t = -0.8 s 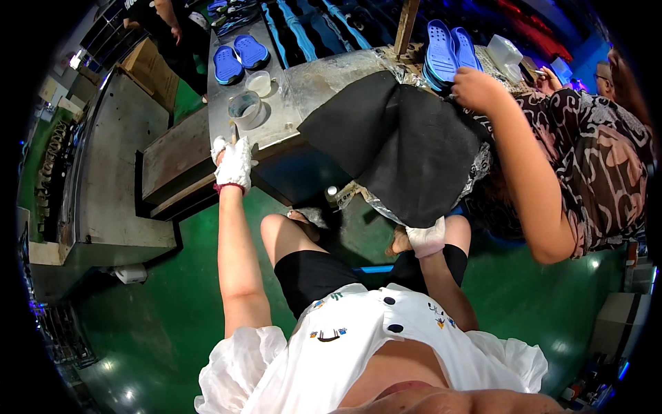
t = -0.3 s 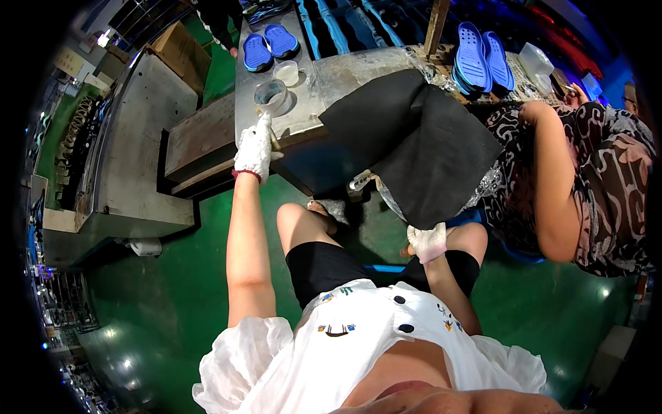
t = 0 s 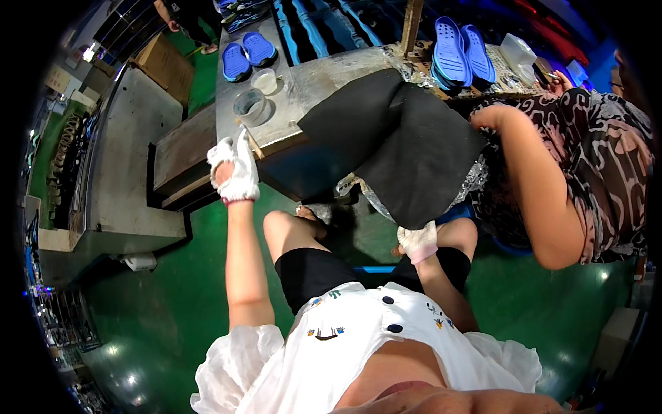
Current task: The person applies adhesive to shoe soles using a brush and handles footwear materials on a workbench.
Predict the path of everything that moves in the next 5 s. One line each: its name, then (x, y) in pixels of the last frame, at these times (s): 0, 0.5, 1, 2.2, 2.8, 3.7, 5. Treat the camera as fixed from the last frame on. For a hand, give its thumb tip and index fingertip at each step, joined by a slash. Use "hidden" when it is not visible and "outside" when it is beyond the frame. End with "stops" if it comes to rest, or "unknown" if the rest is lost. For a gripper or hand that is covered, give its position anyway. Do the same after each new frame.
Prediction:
black rubber sheet: (398, 140) (373, 140) (372, 145) (360, 122) (361, 123) (358, 135) (362, 134)
printed clear plastic film: (473, 178) (397, 177) (406, 175) (410, 154) (412, 155) (417, 152) (442, 155)
left hand: (242, 138)/(231, 141) (374, 85)/(368, 86) (400, 112)/(399, 118) (382, 126)/(379, 132) (360, 127)/(362, 131) (371, 160)/(379, 165) (374, 214)/(374, 210)
right hand: (427, 212)/(416, 206) (394, 223)/(391, 221) (364, 223)/(366, 222) (427, 169)/(424, 174) (441, 157)/(439, 164) (427, 173)/(427, 180) (477, 164)/(483, 164)

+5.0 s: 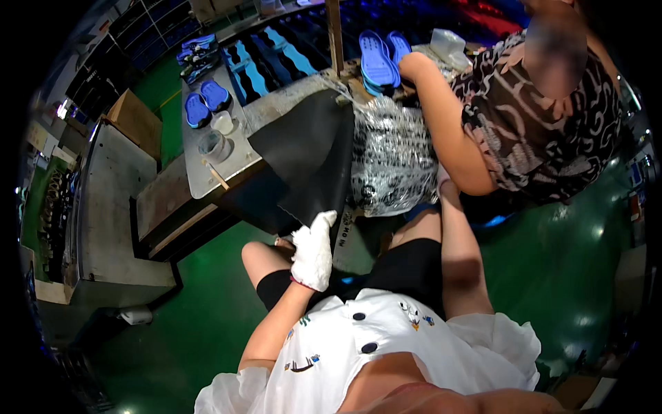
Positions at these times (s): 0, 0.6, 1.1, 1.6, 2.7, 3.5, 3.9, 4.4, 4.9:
black rubber sheet: (312, 153) (308, 145) (309, 143) (307, 148) (309, 155) (324, 138) (311, 144) (311, 144) (324, 157)
printed clear plastic film: (393, 157) (391, 162) (391, 149) (384, 128) (389, 159) (473, 278) (496, 320) (477, 327) (469, 307)
left hand: (329, 218)/(331, 217) (350, 226)/(355, 221) (341, 221)/(339, 231) (352, 218)/(352, 228) (349, 230)/(351, 229) (358, 254)/(355, 242) (329, 255)/(320, 249) (363, 243)/(358, 246) (344, 114)/(325, 121)
right hand: (428, 157)/(435, 155) (349, 112)/(364, 96) (360, 77)/(368, 86) (307, 57)/(311, 64) (304, 56)/(306, 62) (521, 283)/(522, 277) (534, 305)/(536, 302) (505, 323)/(507, 319) (472, 299)/(472, 298)

